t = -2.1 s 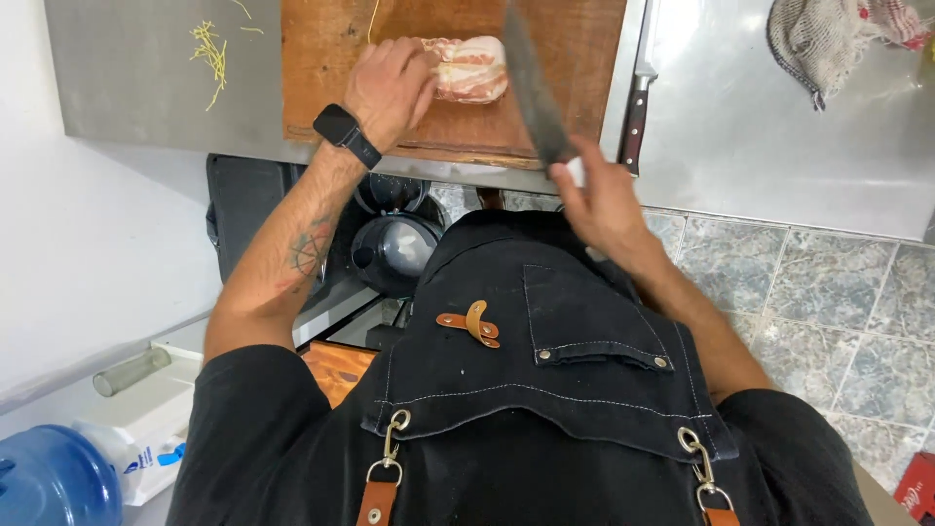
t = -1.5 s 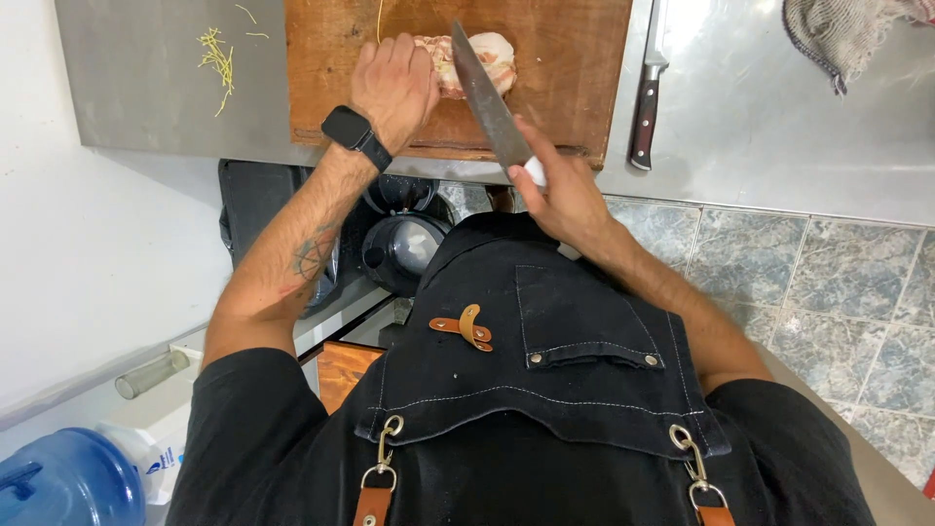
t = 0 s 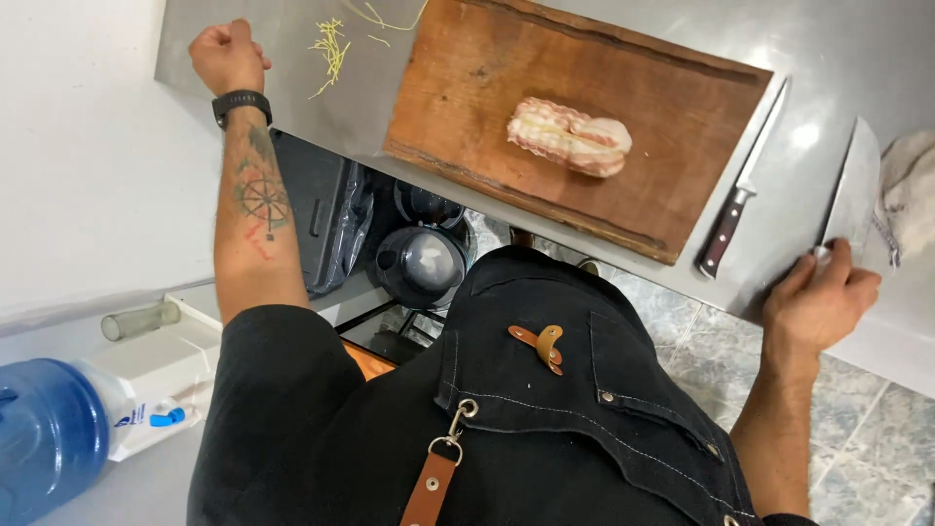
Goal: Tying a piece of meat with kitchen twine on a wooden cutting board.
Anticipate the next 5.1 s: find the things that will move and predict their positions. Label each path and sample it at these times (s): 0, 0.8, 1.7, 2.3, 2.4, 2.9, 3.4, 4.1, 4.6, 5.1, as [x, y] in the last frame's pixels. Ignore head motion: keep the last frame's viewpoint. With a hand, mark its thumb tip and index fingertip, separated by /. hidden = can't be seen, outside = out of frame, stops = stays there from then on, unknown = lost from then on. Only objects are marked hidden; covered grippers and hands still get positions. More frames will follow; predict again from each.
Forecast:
white-handled chef's knife: [843, 219] [795, 246] stops
yellow kitchen twine: [383, 19] outside outside [487, 91] [490, 100] [478, 113] [507, 134] [519, 134] [518, 120] [513, 89]
left hand: [238, 22]/[246, 48] [387, 6]/[394, 16] outside/[453, 8] [475, 96]/[458, 117] [478, 109]/[460, 135] [485, 168]/[494, 178] [544, 181]/[553, 183] [565, 185]/[561, 191] [570, 181]/[561, 196] [542, 192]/[536, 198]
right hand: [809, 259]/[839, 236] [521, 49]/[529, 37] [442, 20]/outside [504, 77]/[532, 72] [512, 84]/[535, 83] [535, 88]/[542, 90] [596, 111]/[596, 114] [615, 99]/[618, 107] unknown

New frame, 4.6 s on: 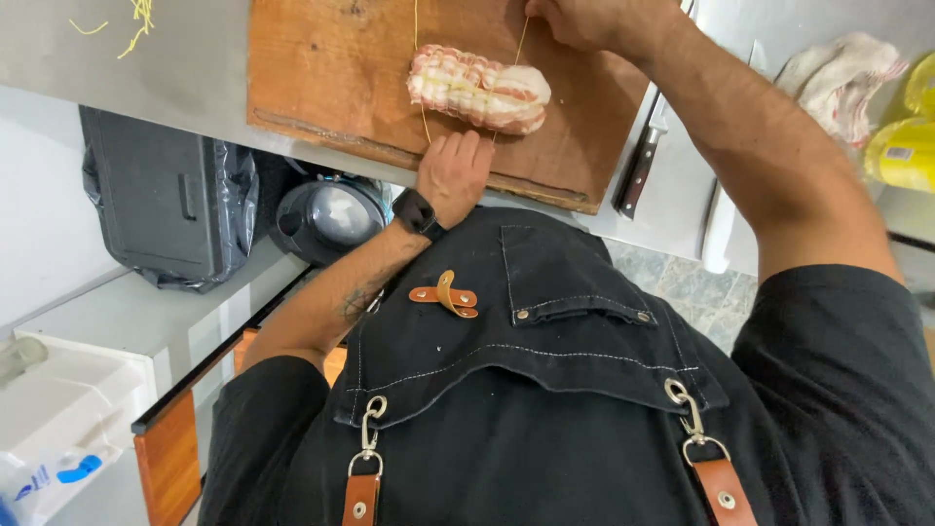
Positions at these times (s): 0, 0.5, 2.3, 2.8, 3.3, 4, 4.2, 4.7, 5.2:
yellow kitchen twine: [418, 80] [407, 41] [418, 102] [408, 49] [493, 75] [505, 68] [480, 60] [486, 68] [511, 74]
left hand: [487, 144]/[479, 161] [458, 158]/[453, 165] [475, 207]/[465, 195] [503, 152]/[473, 132] [480, 47]/[438, 88] [496, 129]/[489, 118] [483, 85]/[480, 64] [499, 96]/[489, 106] [502, 102]/[487, 117]

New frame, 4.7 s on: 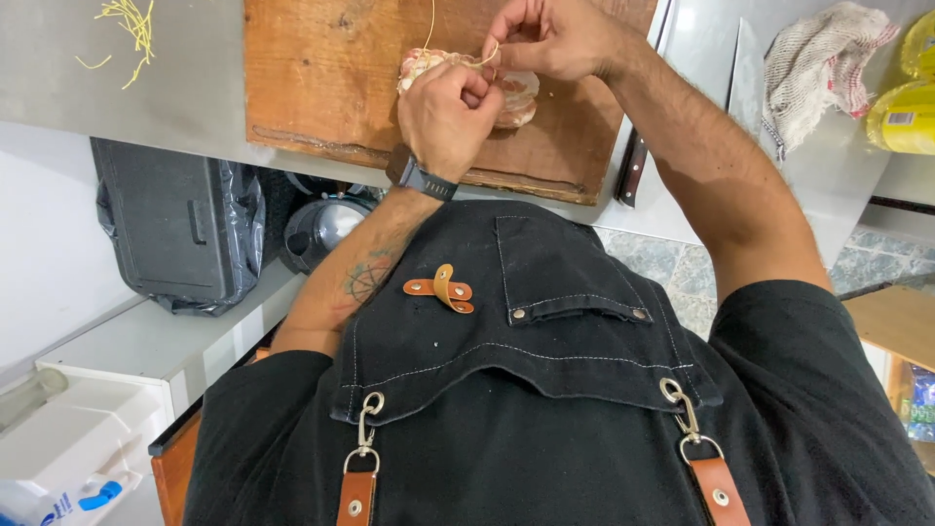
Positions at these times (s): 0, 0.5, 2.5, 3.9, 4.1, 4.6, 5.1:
rolled piece of meat: [504, 94] [504, 94] [473, 84] [470, 98] stops
yellow kitchen twine: [479, 60] [504, 64] [498, 20] [506, 66] [499, 61] [505, 25] [514, 43]
left hand: [494, 87]/[485, 97] [497, 92]/[484, 109] [498, 136]/[484, 133] [557, 72]/[541, 52] [548, 60]/[528, 38] [498, 58]/[476, 60] [488, 79]/[472, 86]
right hand: [489, 59]/[484, 62] [498, 57]/[495, 63] outside/[604, 26] [480, 58]/[479, 97] [484, 61]/[479, 72] stops

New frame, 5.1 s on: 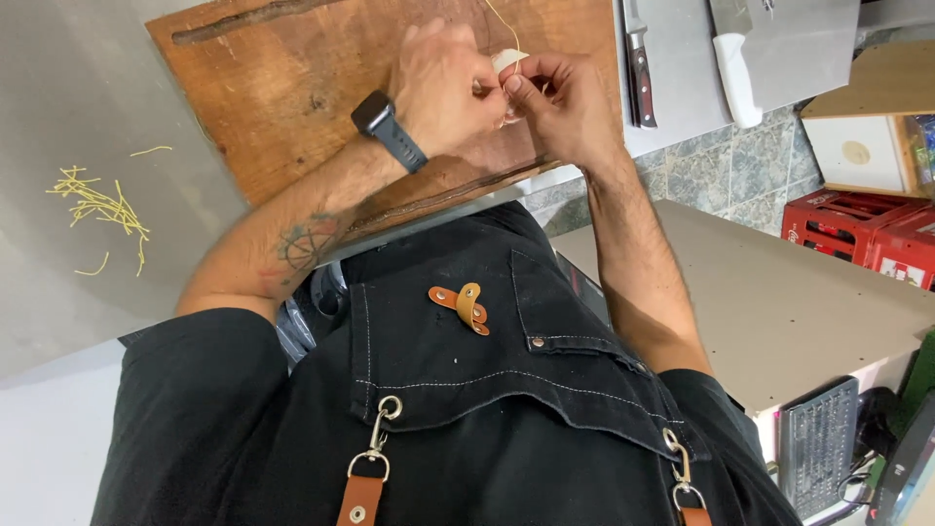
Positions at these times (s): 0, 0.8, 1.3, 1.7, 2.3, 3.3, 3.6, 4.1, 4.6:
white-handled chef's knife: [730, 37] [730, 37] [730, 37] [730, 37] [730, 37] [730, 37] [730, 37] [703, 83] [531, 165]
yellow kitchen twine: [516, 44] [518, 74] [511, 65] [513, 68] [504, 81] [473, 34] [476, 44] [505, 91] [506, 83]
left hand: [499, 88]/[484, 102] [502, 80]/[509, 82] [498, 82]/[493, 86] [507, 82]/[499, 87] [482, 59]/[463, 66] [489, 101]/[482, 86] [478, 95]/[486, 82] [496, 77]/[474, 85] [510, 53]/[477, 56]
right hand: [501, 76]/[497, 87] [517, 80]/[515, 88] [512, 85]/[511, 84] [512, 86]/[515, 87] [510, 96]/[517, 101] [647, 91]/[665, 60] [653, 88]/[670, 59] [729, 125]/[721, 93] [572, 204]/[570, 143]

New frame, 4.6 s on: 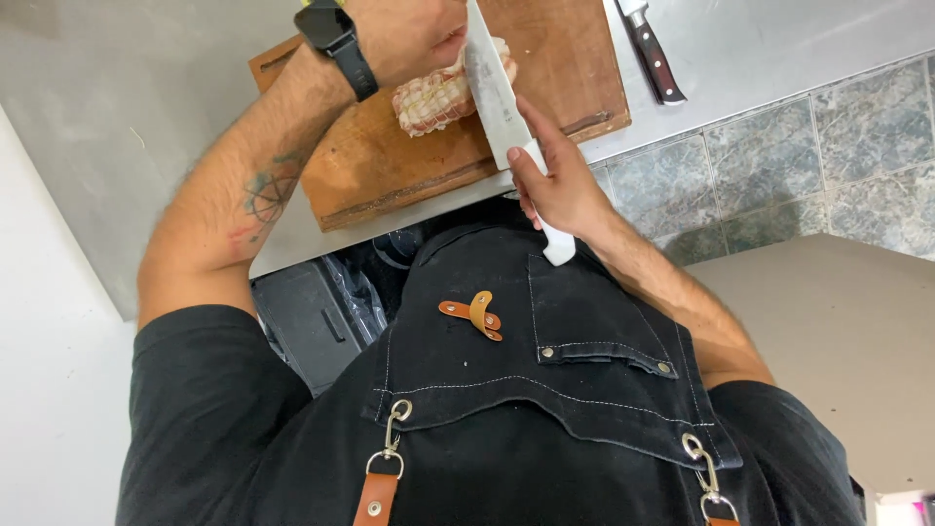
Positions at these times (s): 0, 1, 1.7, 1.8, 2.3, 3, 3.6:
white-handled chef's knife: [507, 131] [723, 17] outside stops
yellow kitchen twine: [462, 51] hidden [305, 75] [331, 78] outside [354, 25] [366, 115]
right hand: [510, 149]/[514, 94] [717, 52]/[743, 14] [496, 100]/[482, 53] [404, 150]/[390, 114] outside [354, 9]/[366, 18] [402, 74]/[401, 72]

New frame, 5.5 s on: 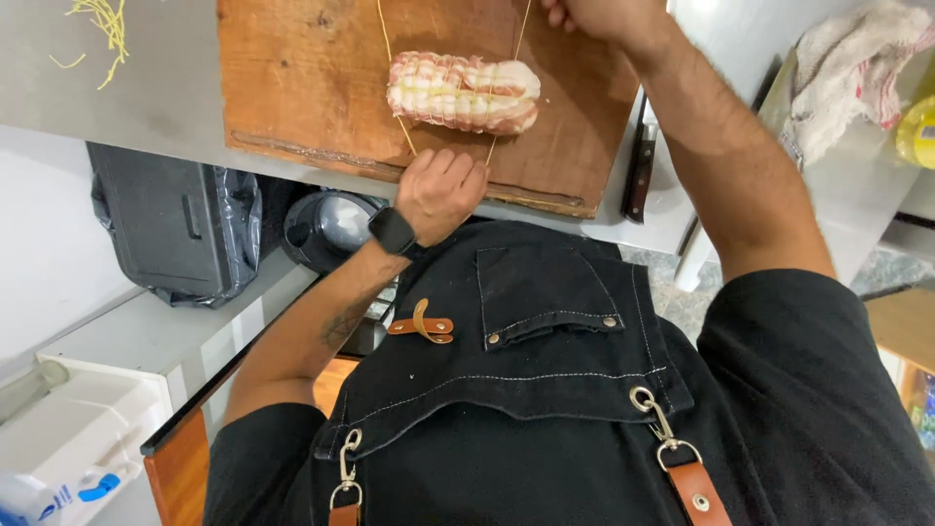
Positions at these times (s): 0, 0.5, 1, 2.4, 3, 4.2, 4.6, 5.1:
rolled piece of meat: [463, 94] [463, 94] [463, 94] [463, 94] [463, 94] [468, 90] [488, 82] [462, 95]
yellow kitchen twine: [402, 124] [420, 45] [510, 40] [498, 58] [512, 74] [469, 16] outside [501, 81]
left hand: [481, 168]/[474, 177] [512, 165]/[473, 163] outside/[477, 5] [516, 104]/[501, 118] [510, 139]/[499, 153] [507, 134]/[503, 129] [499, 105]/[495, 114] [498, 63]/[487, 71]

